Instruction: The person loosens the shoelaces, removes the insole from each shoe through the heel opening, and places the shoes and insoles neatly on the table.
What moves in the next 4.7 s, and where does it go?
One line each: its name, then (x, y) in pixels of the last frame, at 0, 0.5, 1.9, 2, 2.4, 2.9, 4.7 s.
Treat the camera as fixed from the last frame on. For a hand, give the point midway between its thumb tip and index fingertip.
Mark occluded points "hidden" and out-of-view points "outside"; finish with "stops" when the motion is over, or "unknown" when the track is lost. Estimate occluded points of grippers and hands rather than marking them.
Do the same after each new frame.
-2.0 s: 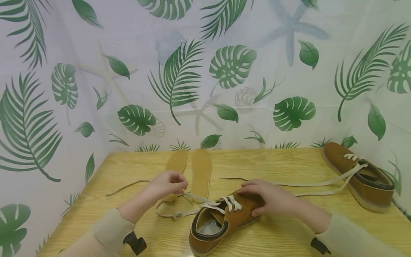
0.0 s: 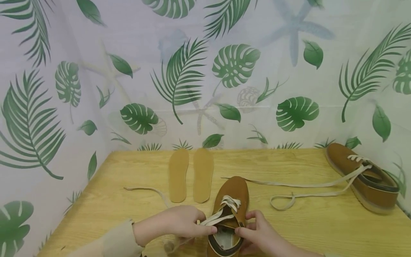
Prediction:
brown shoe with white laces: (229, 216) (231, 217) (293, 166) (297, 164) (306, 158) (316, 159) (316, 168)
left hand: (215, 224) (219, 238) (282, 164) (285, 163) (295, 158) (306, 160) (291, 197)
right hand: (244, 216) (250, 217) (308, 157) (311, 155) (319, 151) (331, 153) (314, 159)

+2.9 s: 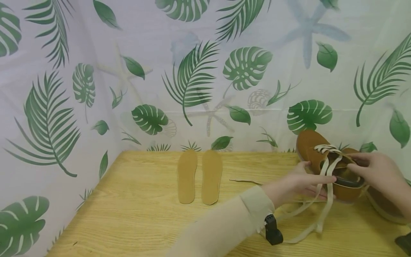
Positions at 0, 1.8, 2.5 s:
brown shoe with white laces: (329, 164) (328, 174) (333, 172)
left hand: (319, 165) (302, 203) (221, 191)
right hand: (344, 158) (327, 164) (298, 182)

